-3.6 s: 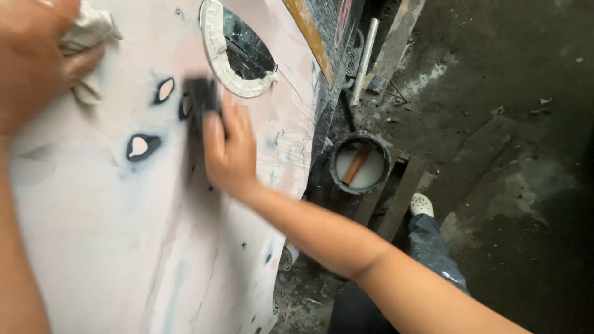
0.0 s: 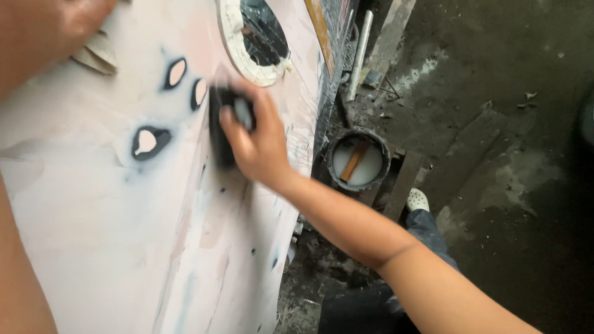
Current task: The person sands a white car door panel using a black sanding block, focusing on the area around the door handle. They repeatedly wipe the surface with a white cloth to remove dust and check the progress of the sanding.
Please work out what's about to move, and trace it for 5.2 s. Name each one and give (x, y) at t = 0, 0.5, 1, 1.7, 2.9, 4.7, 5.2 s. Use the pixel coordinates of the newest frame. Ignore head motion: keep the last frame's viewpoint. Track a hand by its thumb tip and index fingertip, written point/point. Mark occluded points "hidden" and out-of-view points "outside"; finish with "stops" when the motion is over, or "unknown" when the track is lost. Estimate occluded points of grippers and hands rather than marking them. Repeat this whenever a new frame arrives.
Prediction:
black sanding block: (227, 125) (226, 72) (226, 141) (299, 41) (242, 127) (248, 112) (237, 115)
white cloth: hidden hidden hidden (89, 69) (119, 68) (115, 61) (114, 64)
right hand: (227, 101)/(236, 74) (221, 76)/(230, 43) (226, 109)/(233, 79) outside (250, 136)/(241, 108) (257, 120)/(249, 103) (251, 131)/(241, 102)

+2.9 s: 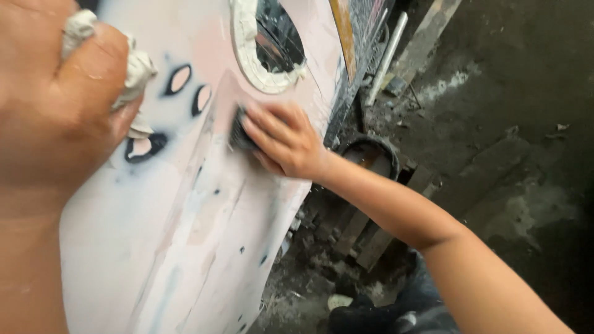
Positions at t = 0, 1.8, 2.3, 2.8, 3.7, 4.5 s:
black sanding block: (243, 130) (253, 113) (241, 116) (221, 96) (246, 118) (227, 97)
white cloth: (125, 70) (123, 62) (121, 66) (127, 62) (123, 57) (113, 54)
left hand: (92, 87)/(88, 84) (123, 84)/(108, 36) (122, 87)/(107, 38) (82, 89)/(84, 56) (111, 77)/(103, 37) (122, 76)/(106, 30)
right hand: (251, 138)/(244, 112) (261, 121)/(254, 106) (253, 133)/(246, 105) (234, 117)/(228, 79) (256, 132)/(251, 104) (250, 115)/(233, 90)

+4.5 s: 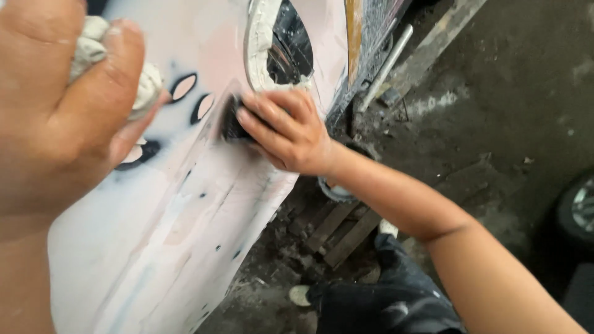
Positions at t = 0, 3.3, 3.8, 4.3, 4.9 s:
black sanding block: (236, 119) (288, 131) (227, 153) (259, 126) (271, 123)
white cloth: (130, 79) (103, 55) (131, 40) (129, 17) outside
left hand: (133, 98)/(127, 59) (125, 38)/(126, 38) (143, 7)/outside outside outside
right hand: (255, 138)/(244, 116) (286, 150)/(291, 124) (218, 180)/(234, 151) (245, 145)/(266, 120) (253, 144)/(276, 118)

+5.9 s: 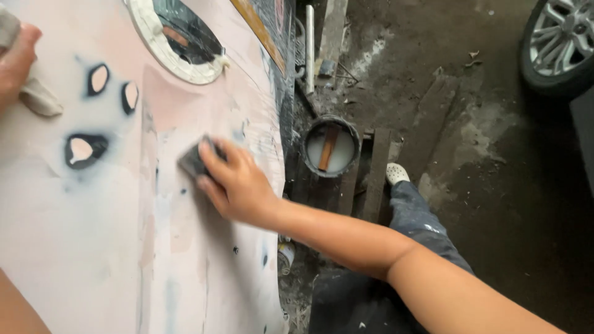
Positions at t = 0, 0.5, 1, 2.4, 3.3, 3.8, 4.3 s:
black sanding block: (199, 160) (197, 107) (189, 137) (287, 134) (312, 137) (343, 159) (370, 155)
white cloth: (32, 83) (21, 86) (27, 64) (87, 87) (318, 163) (320, 155) hidden
left hand: (34, 47)/(38, 67) (37, 59)/(34, 62) (40, 50)/(16, 39) (91, 83)/(56, 96) (309, 165)/(311, 167) (339, 154)/(345, 161) (366, 163)/(365, 159)
right hand: (203, 172)/(204, 136) (199, 137)/(202, 104) (188, 155)/(182, 122) (296, 140)/(290, 138) (314, 141)/(305, 135) (330, 149)/(331, 152) (332, 145)/(329, 148)

